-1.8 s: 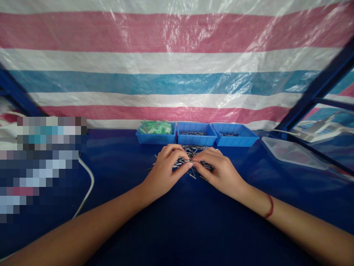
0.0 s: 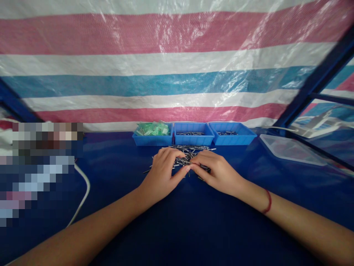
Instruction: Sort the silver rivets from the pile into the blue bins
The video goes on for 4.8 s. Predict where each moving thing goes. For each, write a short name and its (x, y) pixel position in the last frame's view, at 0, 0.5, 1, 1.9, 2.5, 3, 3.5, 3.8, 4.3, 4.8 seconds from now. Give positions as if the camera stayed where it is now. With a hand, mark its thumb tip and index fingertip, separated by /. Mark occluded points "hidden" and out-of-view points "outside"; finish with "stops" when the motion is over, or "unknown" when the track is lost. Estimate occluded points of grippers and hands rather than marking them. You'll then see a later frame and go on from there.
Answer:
silver rivet: hidden hidden hidden (202, 181) (202, 181) (195, 172) (189, 164) (189, 163) (189, 163) (192, 159)
left hand: (187, 167)/(185, 159) (184, 162)/(185, 163) (183, 162)/(185, 163) (191, 176)/(198, 170) (194, 181)/(192, 181) (198, 179)/(196, 182) (186, 165)/(185, 164) (185, 163)/(187, 164) (185, 162)/(187, 163) (184, 161)/(186, 162)
right hand: (191, 167)/(191, 170) (190, 168)/(190, 172) (192, 165)/(190, 168) (235, 122)/(234, 125) (212, 140)/(210, 142) (199, 156)/(198, 160) (192, 168)/(190, 170) (191, 166)/(189, 169) (191, 167)/(190, 170) (196, 161)/(191, 160)

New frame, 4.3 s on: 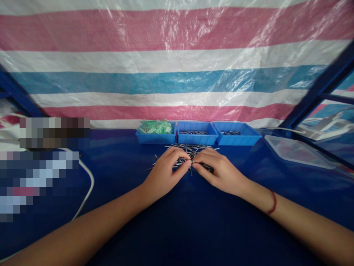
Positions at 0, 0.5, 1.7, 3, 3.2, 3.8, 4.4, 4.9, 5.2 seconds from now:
silver rivet: hidden hidden (201, 179) (194, 161) (194, 162) (200, 145) hidden hidden hidden
left hand: (188, 161)/(190, 162) (187, 160)/(189, 160) (201, 184)/(198, 186) (192, 164)/(193, 164) (191, 164)/(191, 164) (192, 167)/(191, 161) (193, 174)/(193, 168) (191, 174)/(193, 174) (192, 175)/(191, 176)
right hand: (194, 165)/(193, 169) (200, 160)/(195, 159) (220, 136)/(222, 124) (199, 162)/(196, 163) (199, 163)/(195, 163) (205, 149)/(202, 152) (227, 129)/(222, 138) (210, 140)/(210, 153) (206, 145)/(206, 156)

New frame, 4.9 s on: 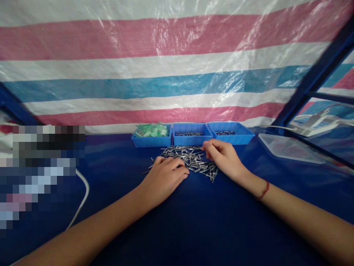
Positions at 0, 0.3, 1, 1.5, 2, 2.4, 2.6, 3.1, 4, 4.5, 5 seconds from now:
silver rivet: hidden hidden (189, 176) (187, 164) (186, 164) (186, 163) (185, 159) (230, 127) hidden hidden hidden
left hand: (187, 175)/(189, 176) (187, 177)/(187, 178) (187, 175)/(185, 176) (184, 166)/(188, 168) (185, 168)/(185, 168) (184, 165)/(182, 166) (185, 167)/(183, 162) (183, 178)/(181, 169) (188, 170)/(190, 172) (188, 169)/(188, 171) (188, 170)/(185, 168)
right hand: (204, 142)/(205, 154) (200, 147)/(200, 158) (198, 150)/(201, 162) (189, 166)/(187, 164) (189, 165)/(186, 165) (190, 164)/(187, 167) (191, 160)/(188, 164) (230, 125)/(226, 131) (190, 165)/(190, 173) (188, 164)/(188, 156) (187, 166)/(184, 166)

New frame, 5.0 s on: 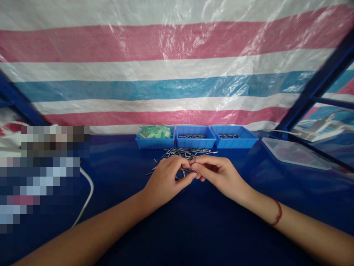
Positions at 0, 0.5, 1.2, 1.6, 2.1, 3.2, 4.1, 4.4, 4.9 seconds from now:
silver rivet: (190, 170) (192, 164) (187, 163) (206, 145) hidden hidden hidden hidden hidden
silver rivet: hidden hidden hidden hidden (178, 177) (189, 163) (188, 163) (226, 130) hidden
left hand: (193, 173)/(189, 170) (191, 168)/(190, 171) (187, 164)/(187, 164) (187, 168)/(186, 153) (173, 177)/(175, 172) (188, 167)/(189, 166) (186, 165)/(184, 163) (182, 163)/(185, 159) (185, 173)/(186, 174)
right hand: (192, 168)/(189, 168) (194, 165)/(192, 163) (197, 164)/(192, 163) (215, 151)/(210, 150) (229, 134)/(229, 138) (191, 164)/(190, 165) (191, 165)/(189, 168) (221, 135)/(221, 141) (214, 138)/(211, 149)

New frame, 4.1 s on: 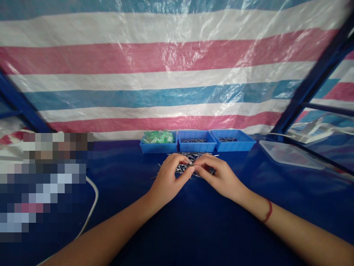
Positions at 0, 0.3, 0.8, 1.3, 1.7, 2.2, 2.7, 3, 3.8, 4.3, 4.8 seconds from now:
silver rivet: (193, 166) (226, 134) hidden hidden hidden hidden hidden hidden hidden hidden hidden
silver rivet: hidden hidden (191, 177) (193, 171) (194, 170) (195, 169) (197, 167) (199, 161) hidden hidden hidden
silver rivet: hidden hidden hidden hidden hidden hidden hidden hidden (185, 173) (195, 170) (196, 166)
left hand: (191, 168)/(190, 165) (187, 166)/(190, 162) (190, 175)/(191, 177) (191, 171)/(193, 172) (192, 169)/(193, 165) (194, 170)/(195, 170) (190, 166)/(192, 166) (190, 167)/(193, 163) (184, 172)/(186, 174) (192, 169)/(190, 160) (192, 166)/(192, 165)
right hand: (196, 167)/(194, 170) (222, 138)/(222, 144) (216, 142)/(213, 152) (196, 173)/(198, 179) (196, 174)/(196, 180) (194, 174)/(194, 180) (198, 168)/(199, 170) (203, 161)/(203, 168) (210, 152)/(208, 156) (196, 169)/(197, 178) (196, 165)/(200, 176)

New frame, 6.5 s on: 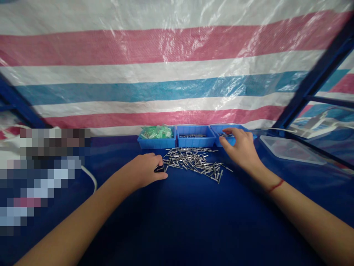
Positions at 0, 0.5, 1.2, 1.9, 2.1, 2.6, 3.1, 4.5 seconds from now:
left hand: (165, 173)/(162, 169) (181, 165)/(185, 163) (185, 164)/(185, 157) (192, 165)/(193, 163) (191, 165)/(192, 165) (188, 162)/(190, 161) (184, 161)/(188, 156) (190, 162)/(191, 165)
right hand: (221, 137)/(221, 131) (201, 159)/(199, 156) (198, 163)/(195, 158) (192, 169)/(188, 167) (192, 168)/(189, 167) (197, 160)/(196, 161) (225, 133)/(224, 133) (196, 163)/(191, 161)

